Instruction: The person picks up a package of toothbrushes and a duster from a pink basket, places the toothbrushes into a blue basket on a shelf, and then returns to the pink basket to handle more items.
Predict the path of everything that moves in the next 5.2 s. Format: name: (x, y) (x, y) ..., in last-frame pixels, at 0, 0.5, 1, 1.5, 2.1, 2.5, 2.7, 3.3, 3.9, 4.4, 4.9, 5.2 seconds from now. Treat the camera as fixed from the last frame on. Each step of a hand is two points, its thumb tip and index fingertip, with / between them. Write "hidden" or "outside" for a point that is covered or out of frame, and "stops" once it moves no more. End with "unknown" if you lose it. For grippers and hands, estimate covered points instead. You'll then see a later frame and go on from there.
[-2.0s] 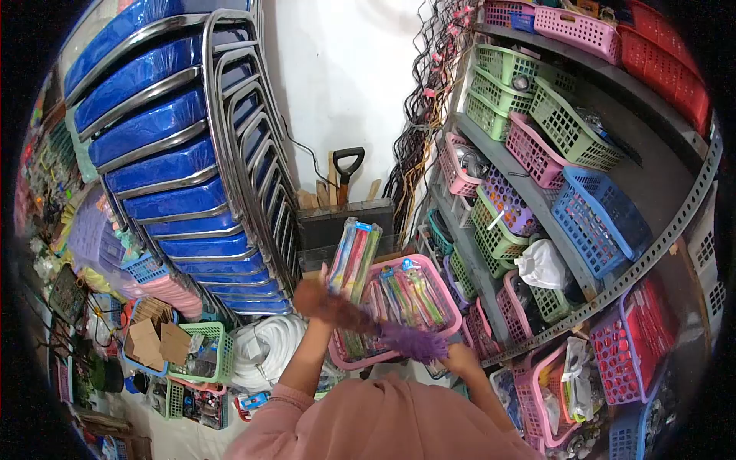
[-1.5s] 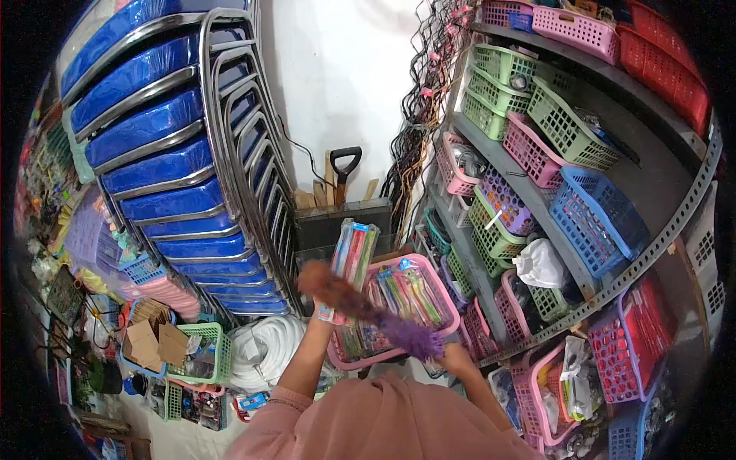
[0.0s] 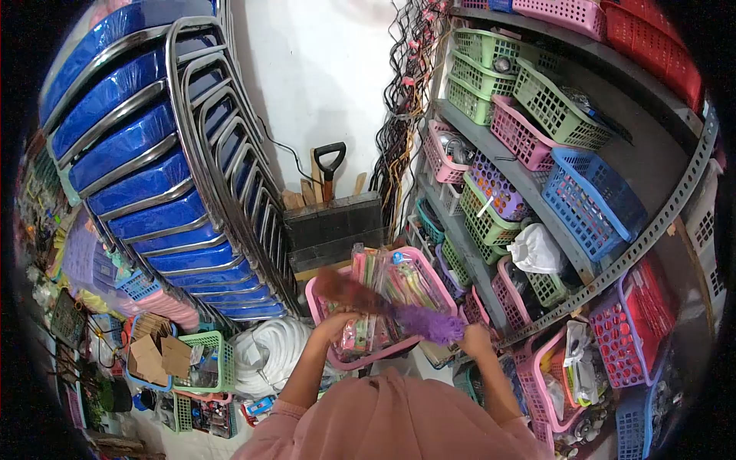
purple and brown duster: (393, 310) (408, 289) (400, 300) (384, 323) (385, 312) (382, 317) (379, 319) (366, 330) (404, 279) (403, 300) (417, 260) (417, 260)
bunch of toothbrush packages, pink and green: (363, 293) (364, 302) (352, 298) (348, 286) (345, 279) (348, 271) (348, 269) (346, 272) (330, 289) (363, 292) (473, 266) (561, 199)
left hand: (360, 318)/(363, 303) (354, 314)/(360, 309) (320, 288)/(344, 285) (320, 287)/(335, 283) (312, 281)/(325, 277) (324, 278)/(339, 271) (321, 278)/(332, 271) (327, 278)/(332, 269) (313, 289)/(327, 277) (349, 297)/(358, 297) (455, 276)/(463, 277) (536, 213)/(537, 195)
right hand: (460, 339)/(467, 333) (458, 338)/(466, 335) (456, 342)/(465, 338) (448, 344)/(458, 341) (447, 346)/(454, 342) (444, 350)/(452, 346) (441, 349)/(449, 345) (434, 358)/(439, 351) (436, 331)/(442, 326) (422, 320)/(431, 312) (475, 285)/(470, 277) (567, 221)/(567, 210)

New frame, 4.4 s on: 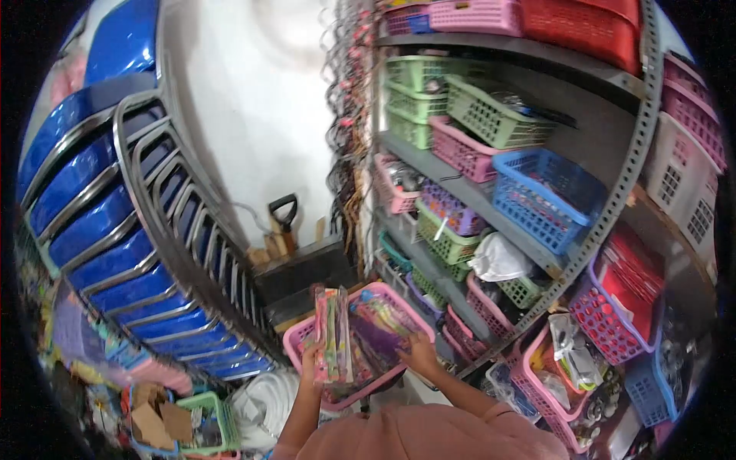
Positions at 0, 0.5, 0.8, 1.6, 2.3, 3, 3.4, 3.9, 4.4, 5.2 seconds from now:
purple and brown duster: (374, 336) (367, 299) (367, 299) (367, 299) (367, 299) (367, 299) (367, 299) (356, 319) (354, 320) (356, 330)
bunch of toothbrush packages, pink and green: (332, 335) (430, 291) (502, 207) (534, 181) (540, 183) hidden hidden hidden hidden hidden
left hand: (320, 342)/(330, 340) (414, 304)/(424, 303) (479, 228)/(479, 209) (532, 208)/(537, 177) (529, 206)/(536, 178) (516, 212)/(515, 180) (405, 280)/(408, 268) (342, 350)/(332, 342) (350, 361)/(334, 359) (332, 353)/(325, 337)
right hand: (398, 350)/(406, 340) (434, 310)/(429, 302) (510, 228)/(510, 217) (554, 200)/(552, 199) (545, 203)/(548, 202) (516, 162)/(518, 159) (426, 281)/(424, 277) (399, 359)/(406, 352) (399, 360)/(404, 352) (416, 353)/(427, 346)

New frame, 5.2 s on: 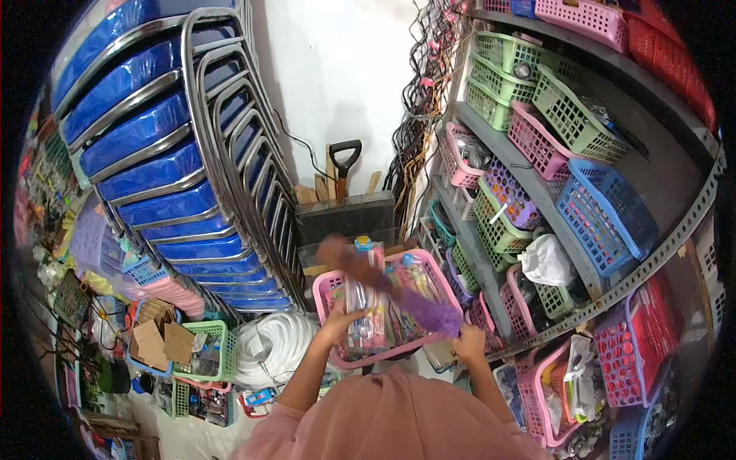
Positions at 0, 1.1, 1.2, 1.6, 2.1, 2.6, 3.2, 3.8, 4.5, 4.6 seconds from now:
purple and brown duster: (397, 293) (405, 309) (420, 289) (404, 309) (450, 306) (465, 339) (440, 354) (431, 355) (445, 338) (455, 321)
bunch of toothbrush packages with blue tops: (365, 297) (361, 297) (361, 301) (358, 297) (379, 299) (400, 318) (366, 324) (357, 317) (414, 333) (408, 329)
left hand: (365, 311)/(361, 293) (352, 318)/(360, 308) (352, 320)/(358, 311) (331, 289)/(351, 287) (358, 291)/(377, 288) (376, 312)/(393, 308) (339, 323)/(361, 316) (336, 324)/(355, 315) (413, 350)/(409, 329) (404, 342)/(407, 330)
right hand: (445, 332)/(457, 328) (456, 340)/(465, 333) (459, 338)/(467, 332) (454, 346)/(463, 340) (481, 353)/(486, 346) (495, 368)/(499, 360) (478, 374)/(478, 362) (473, 377)/(472, 367) (485, 358)/(491, 351) (487, 355)/(494, 349)

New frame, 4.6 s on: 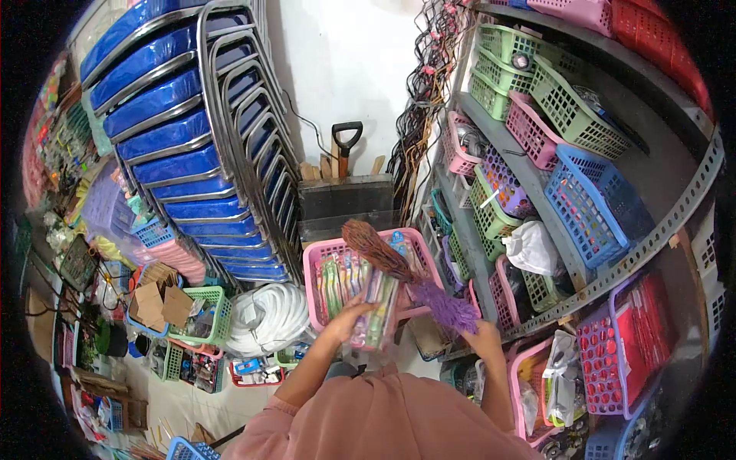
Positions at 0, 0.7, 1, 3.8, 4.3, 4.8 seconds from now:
purple and brown duster: (416, 283) (398, 277) (392, 272) (361, 307) (377, 260) (373, 261)
bunch of toothbrush packages with blue tops: (381, 294) (357, 254) (354, 241) (328, 250) (300, 256) (321, 271)
left hand: (374, 306)/(380, 297) (341, 267)/(354, 261) (331, 248)/(340, 240) (321, 258)/(322, 245) (283, 260)/(303, 253) (308, 276)/(324, 275)
right hand: (459, 333)/(469, 329) (449, 316)/(459, 313) (440, 314)/(449, 309) (424, 330)/(429, 321) (416, 313)/(422, 308) (396, 306)/(406, 297)

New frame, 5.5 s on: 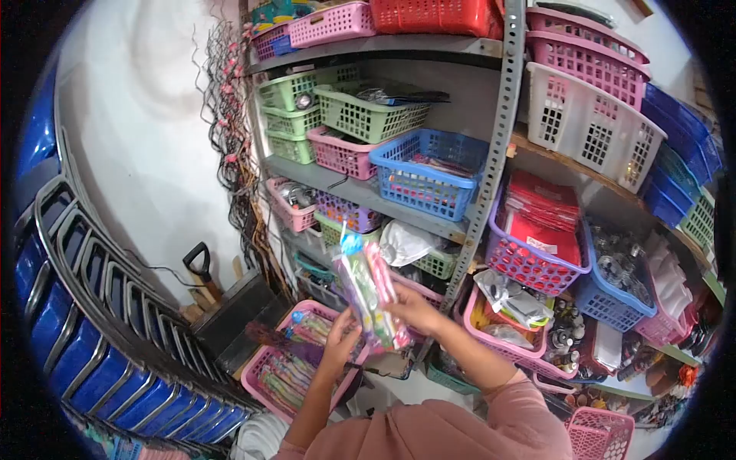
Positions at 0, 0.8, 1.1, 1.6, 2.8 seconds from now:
purple and brown duster: (290, 346) (290, 346) (290, 346) (290, 346) (358, 310)
bunch of toothbrush packages with blue tops: (370, 290) (420, 162) (422, 161) hidden hidden
left hand: (359, 329)/(355, 309) (417, 188)/(415, 161) (411, 191)/(416, 162) (357, 222)/(359, 199) (319, 364)/(315, 357)
right hand: (379, 303)/(374, 288) (421, 167)/(428, 167) (422, 172)/(427, 170) (379, 167)/(380, 161) (399, 363)/(401, 362)

